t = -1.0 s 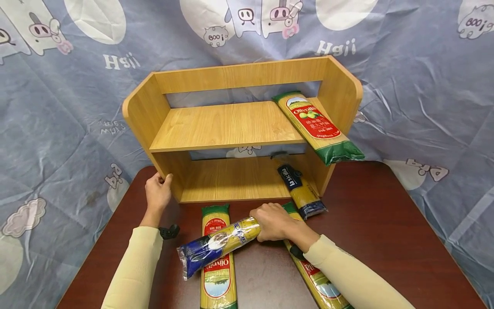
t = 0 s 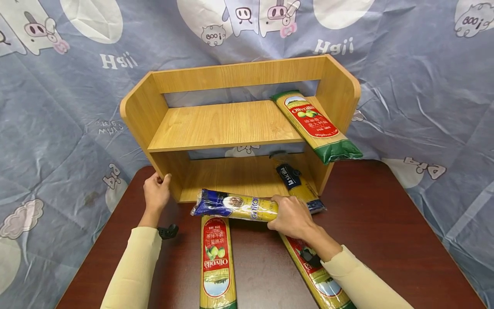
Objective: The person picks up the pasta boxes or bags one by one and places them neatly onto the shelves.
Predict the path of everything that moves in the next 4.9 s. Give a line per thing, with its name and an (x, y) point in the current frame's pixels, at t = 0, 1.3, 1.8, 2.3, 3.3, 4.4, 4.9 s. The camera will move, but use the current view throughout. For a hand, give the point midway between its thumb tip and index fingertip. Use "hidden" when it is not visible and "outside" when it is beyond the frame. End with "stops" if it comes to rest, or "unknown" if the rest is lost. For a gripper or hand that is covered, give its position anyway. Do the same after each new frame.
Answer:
blue and yellow spaghetti bag: (245, 207) (259, 180) (254, 180) (252, 182) (247, 184) stops
right hand: (277, 214) (274, 196) (267, 197) (264, 197) (257, 196) (260, 187) (268, 184)

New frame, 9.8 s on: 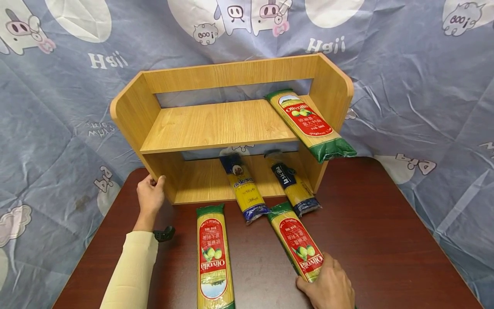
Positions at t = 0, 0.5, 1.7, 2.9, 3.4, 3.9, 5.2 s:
green Olivoilà spaghetti bag: (308, 257) (310, 259) (318, 262) (313, 212) (300, 178) (287, 150) (263, 125)
right hand: (318, 268) (318, 268) (327, 272) (318, 220) (309, 183) (296, 154) (277, 124)

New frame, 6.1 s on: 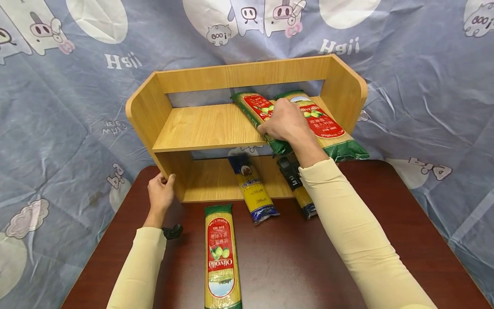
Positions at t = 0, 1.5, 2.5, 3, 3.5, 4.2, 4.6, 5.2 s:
right hand: (273, 127) (271, 122) (279, 135) (278, 176) (263, 215) (242, 256) (233, 268) (220, 274)

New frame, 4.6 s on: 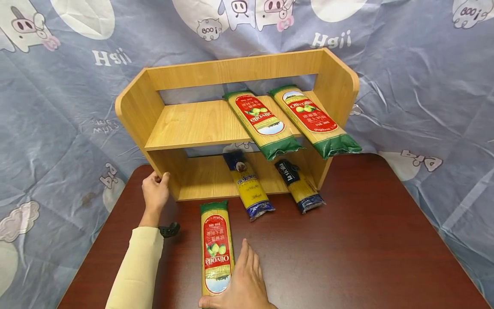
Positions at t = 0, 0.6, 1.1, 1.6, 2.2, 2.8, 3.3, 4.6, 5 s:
green Olivoilà spaghetti bag: (218, 254) (218, 254) (217, 254) (221, 253) (222, 249) (222, 248) (224, 248) (233, 240) (234, 237)
right hand: (229, 265) (217, 270) (214, 276) (231, 271) (239, 265) (238, 261) (238, 261) (248, 257) (250, 254)

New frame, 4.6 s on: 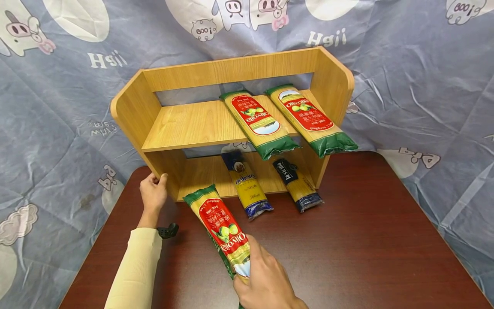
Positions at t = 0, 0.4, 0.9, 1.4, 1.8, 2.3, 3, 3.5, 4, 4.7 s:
green Olivoilà spaghetti bag: (229, 240) (230, 237) (231, 219) (229, 188) (229, 169) (227, 150) (218, 132) (213, 126) (207, 123) (205, 122)
right hand: (246, 256) (247, 254) (249, 236) (245, 206) (246, 186) (243, 165) (234, 147) (226, 143) (219, 136) (216, 133)

